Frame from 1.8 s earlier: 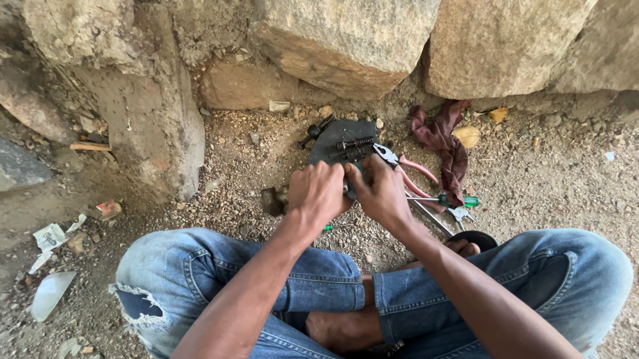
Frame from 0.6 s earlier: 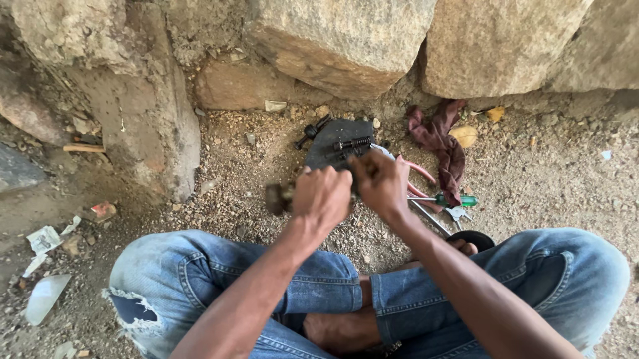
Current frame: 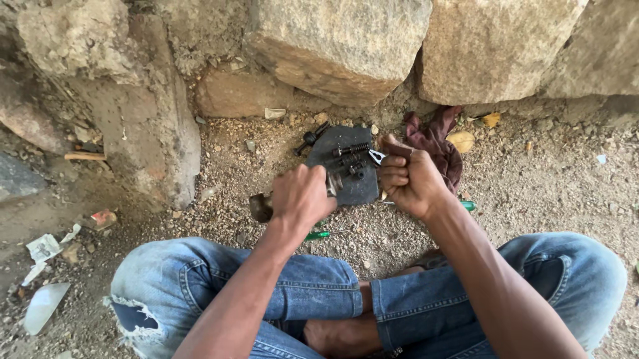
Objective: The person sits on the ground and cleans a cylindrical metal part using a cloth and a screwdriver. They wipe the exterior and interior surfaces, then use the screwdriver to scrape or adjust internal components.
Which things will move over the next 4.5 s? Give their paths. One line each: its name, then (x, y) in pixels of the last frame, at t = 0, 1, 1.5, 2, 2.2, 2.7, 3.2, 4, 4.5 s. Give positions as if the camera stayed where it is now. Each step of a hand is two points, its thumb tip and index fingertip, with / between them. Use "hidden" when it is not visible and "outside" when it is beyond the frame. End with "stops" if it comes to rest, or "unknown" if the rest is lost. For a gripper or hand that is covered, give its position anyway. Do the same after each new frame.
cylindrical metal part with flange: (294, 197) (297, 202) (298, 199) (300, 195) (301, 193) (307, 188) (310, 181) (308, 177) (303, 175)
small teal piece of emery cloth: (396, 153) (345, 196) (346, 199) (348, 199) (349, 198) (369, 178) (392, 156) hidden hidden
left hand: (310, 194)/(312, 192) (324, 186)/(327, 193) (328, 187)/(328, 197) (330, 190)/(331, 189) (327, 187)/(332, 185) (337, 183)/(341, 183) (341, 172)/(341, 177) (327, 175)/(337, 176) (324, 174)/(333, 177)
right hand: (396, 144)/(387, 144) (348, 173)/(351, 177) (352, 176)/(353, 179) (355, 175)/(356, 182) (357, 174)/(357, 179) (363, 170)/(365, 174) (395, 145)/(389, 139) (375, 178)/(354, 182) (372, 177)/(347, 185)

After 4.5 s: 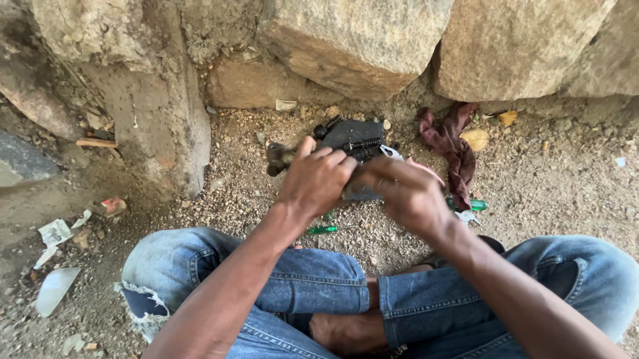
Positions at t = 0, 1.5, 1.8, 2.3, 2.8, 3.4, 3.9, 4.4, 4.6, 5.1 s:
left hand: (333, 168)/(342, 171) (339, 175)/(345, 177) (337, 177)/(341, 180) (347, 169)/(344, 172) (356, 177)/(344, 178) (350, 176)/(343, 179) (346, 170)/(343, 173) stops
right hand: (382, 173)/(357, 180) (378, 168)/(362, 174) (373, 177)/(354, 187) (386, 180)/(361, 181) (383, 178)/(363, 170) (381, 178)/(357, 188) (376, 175)/(362, 170) (382, 178)/(357, 179) (387, 171)/(363, 167) (386, 170)/(360, 174)

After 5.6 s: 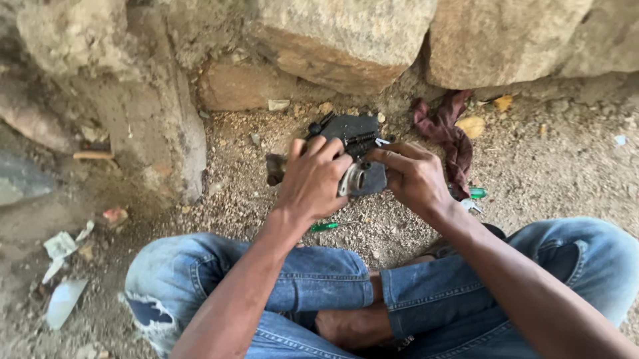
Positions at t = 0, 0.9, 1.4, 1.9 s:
cylindrical metal part with flange: (316, 175) (318, 189) (324, 169) (317, 179)
left hand: (348, 181)/(340, 174) (339, 201)/(347, 147) (364, 177)/(343, 170) (351, 182)/(338, 186)
right hand: (389, 162)/(368, 154) (354, 192)/(359, 171) (363, 179)/(368, 152) (392, 173)/(365, 175)

